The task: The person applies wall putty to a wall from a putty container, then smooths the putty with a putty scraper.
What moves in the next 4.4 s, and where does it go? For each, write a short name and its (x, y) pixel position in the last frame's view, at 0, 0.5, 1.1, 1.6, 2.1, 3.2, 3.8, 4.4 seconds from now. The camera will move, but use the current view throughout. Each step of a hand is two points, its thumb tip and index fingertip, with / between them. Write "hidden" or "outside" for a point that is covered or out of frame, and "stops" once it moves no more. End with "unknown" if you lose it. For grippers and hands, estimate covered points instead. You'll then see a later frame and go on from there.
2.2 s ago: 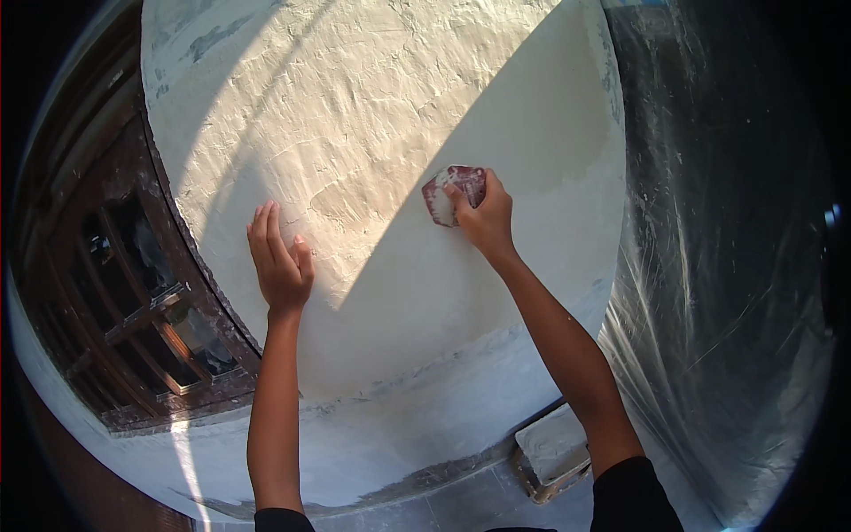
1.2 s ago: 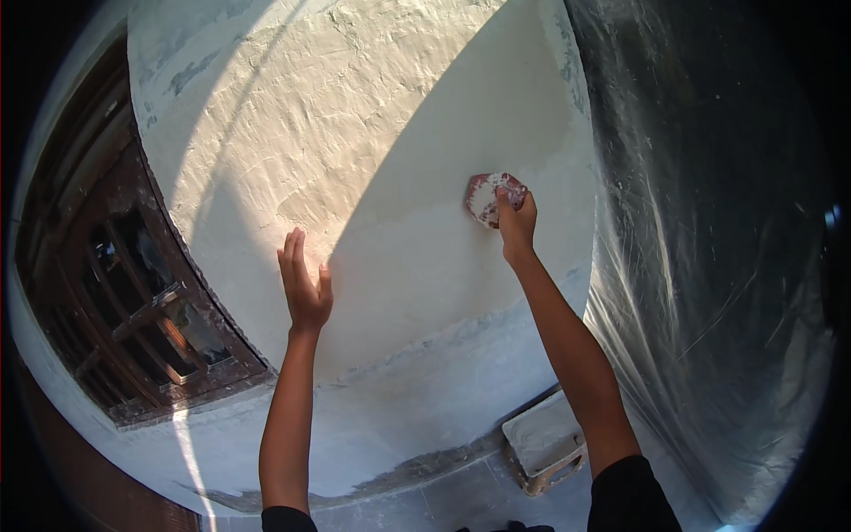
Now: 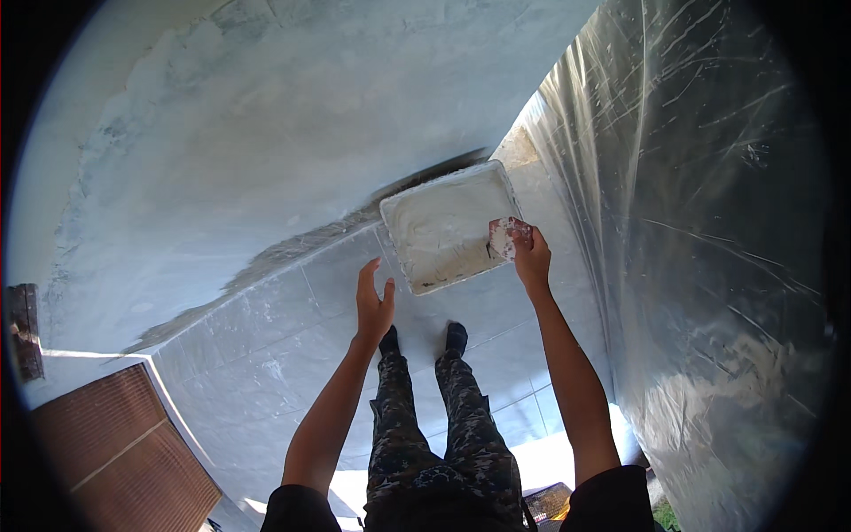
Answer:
red hexagonal putty scraper: (509, 238) (505, 239) (501, 241) (499, 248) (497, 247) (442, 131) hidden hidden
left hand: (389, 281)/(379, 258) (414, 296)/(394, 277) (418, 289)/(398, 268) (419, 293)/(397, 269) (421, 301)/(399, 277) (277, 200)/(249, 164) unknown
right hand: (515, 231)/(518, 229) (509, 238)/(510, 234) (507, 240)/(506, 238) (502, 246)/(499, 240) (498, 247)/(490, 242) (464, 132)/(446, 117) unknown

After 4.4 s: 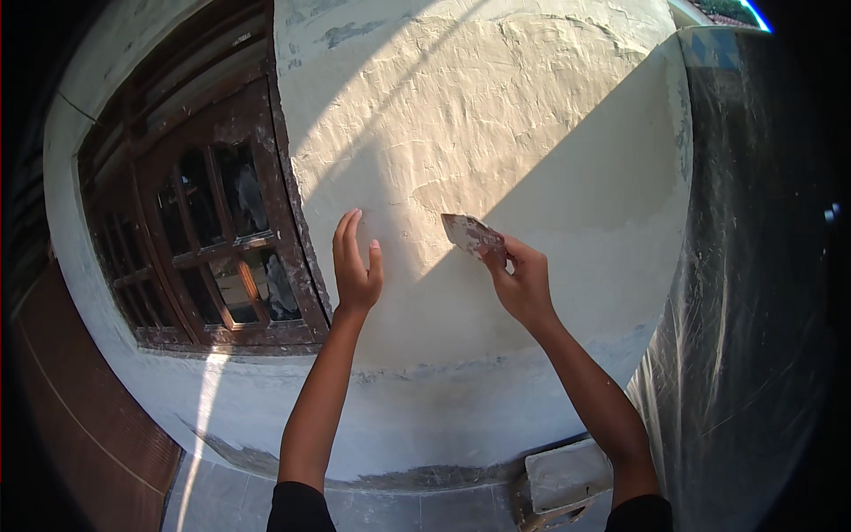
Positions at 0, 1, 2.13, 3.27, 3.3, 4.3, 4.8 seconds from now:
red hexagonal putty scraper: (475, 238) (408, 224) (438, 212) (436, 209) (442, 206) (448, 178) (474, 189)
left hand: (371, 243)/(357, 213) (355, 226)/(350, 198) (362, 218)/(355, 186) stops
right hand: (483, 247)/(477, 232) (412, 246)/(399, 223) (424, 211)/(443, 216) (448, 193)/(466, 200) (454, 189)/(472, 197) (436, 171)/(453, 182) (459, 181)/(472, 195)

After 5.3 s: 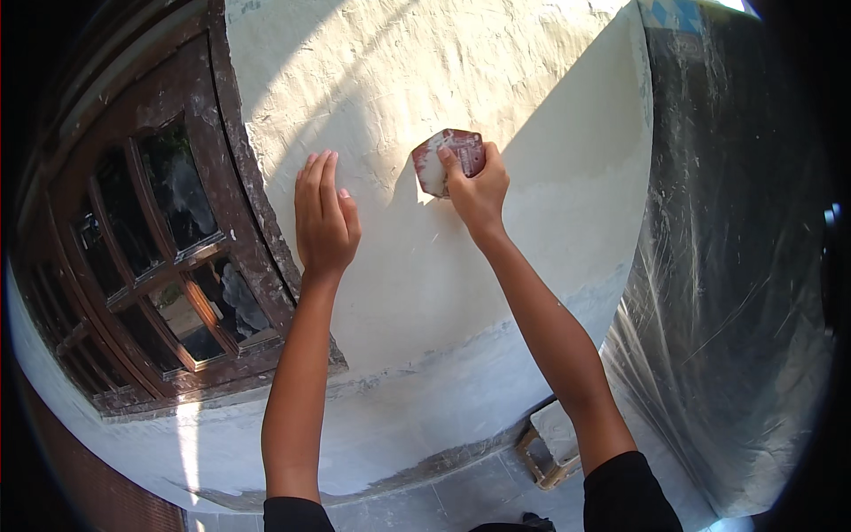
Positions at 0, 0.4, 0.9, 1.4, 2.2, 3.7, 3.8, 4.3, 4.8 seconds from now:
red hexagonal putty scraper: (448, 162) (505, 143) (435, 161) (445, 150) (400, 155) (618, 362) (617, 380) (606, 416) (600, 424)
left hand: (340, 191)/(334, 154) (341, 191)/(334, 154) (340, 192)/(332, 154) (340, 192)/(332, 155) (341, 193)/(333, 158) (553, 362)/(554, 347) (554, 386)/(552, 372) (540, 454)/(531, 444) (544, 462)/(531, 452)
right hand: (449, 151)/(467, 158) (492, 129)/(502, 141) (448, 143)/(465, 140) (454, 142)/(469, 139) (413, 149)/(430, 136) (625, 355)/(622, 354) (623, 375)/(620, 373) (609, 414)/(609, 411) (603, 424)/(602, 421)

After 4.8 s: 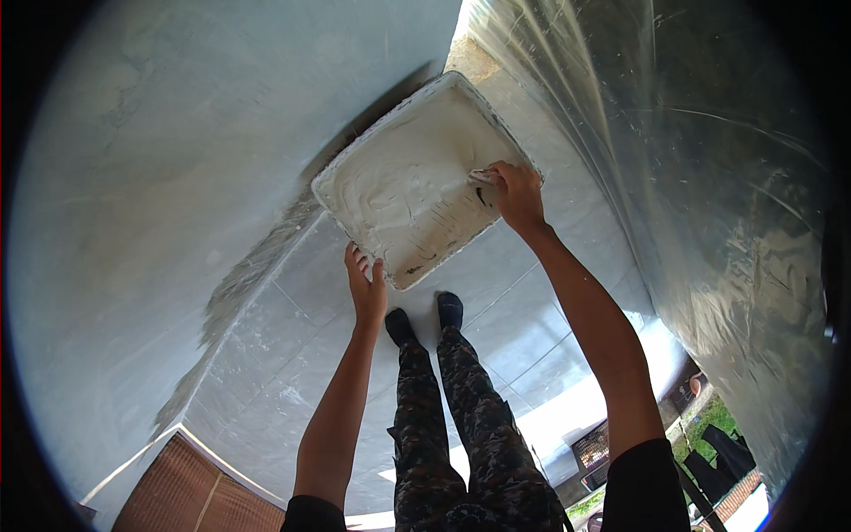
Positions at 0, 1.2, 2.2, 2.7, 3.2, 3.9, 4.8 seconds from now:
red hexagonal putty scraper: (488, 176) (463, 208) hidden hidden hidden hidden hidden
right hand: (495, 177)/(491, 171) (465, 211)/(446, 204) unknown

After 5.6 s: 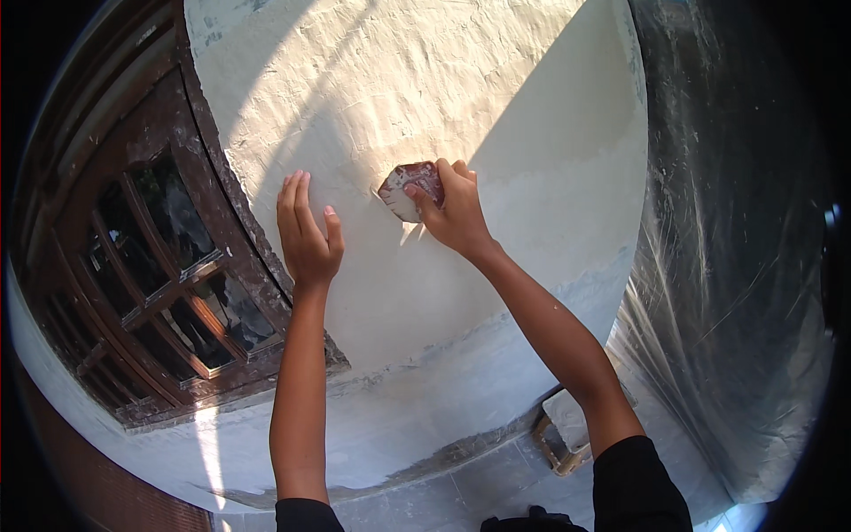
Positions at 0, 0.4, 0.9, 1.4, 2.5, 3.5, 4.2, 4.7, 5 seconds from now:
red hexagonal putty scraper: (412, 190) (400, 182) (473, 144) (432, 188) (407, 182) (537, 186) (632, 349) (626, 399) (618, 405)
left hand: (325, 207)/(305, 174) (325, 209)/(305, 175) (328, 207)/(310, 174) (325, 208)/(307, 176) (331, 211)/(314, 177) (347, 221)/(327, 185) (560, 365)/(558, 348) (551, 442)/(545, 433) (555, 450)/(543, 443)
right hand: (425, 177)/(443, 169) (407, 176)/(426, 169) (457, 140)/(468, 146) (446, 171)/(461, 168) (421, 169)/(439, 162) (543, 176)/(543, 172) (637, 343)/(633, 340) (627, 397)/(626, 395) (619, 404)/(618, 402)

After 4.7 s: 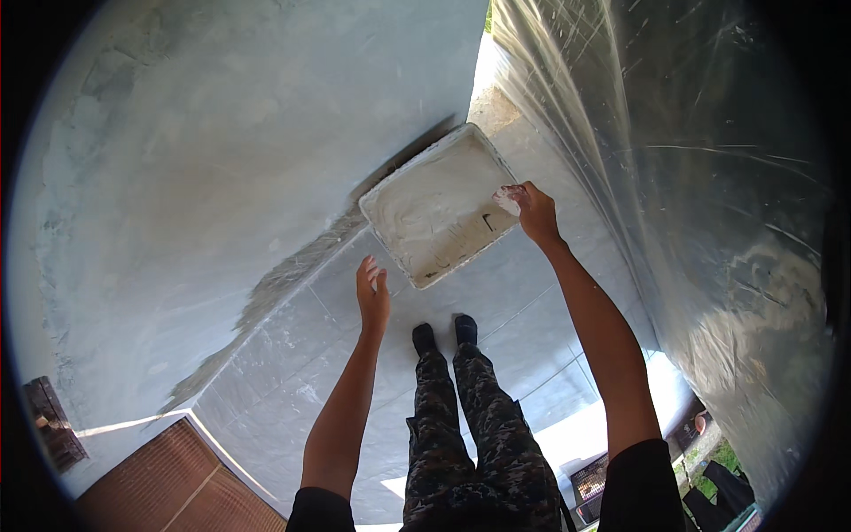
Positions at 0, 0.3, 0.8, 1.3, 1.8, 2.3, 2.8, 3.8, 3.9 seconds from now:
red hexagonal putty scraper: (512, 199) (501, 201) (498, 215) (492, 222) (489, 220) (485, 201) (538, 86) hidden hidden
left hand: (379, 272)/(369, 254) (399, 270)/(382, 256) (409, 271)/(392, 253) (412, 269)/(392, 252) (413, 270)/(394, 255) (386, 257)/(366, 239) (224, 159)/(188, 117) unknown
right hand: (514, 196)/(514, 190) (504, 200)/(502, 195) (504, 214)/(500, 212) (495, 218)/(483, 217) (485, 222)/(474, 220) (479, 191)/(469, 191) (555, 103)/(544, 76) unknown

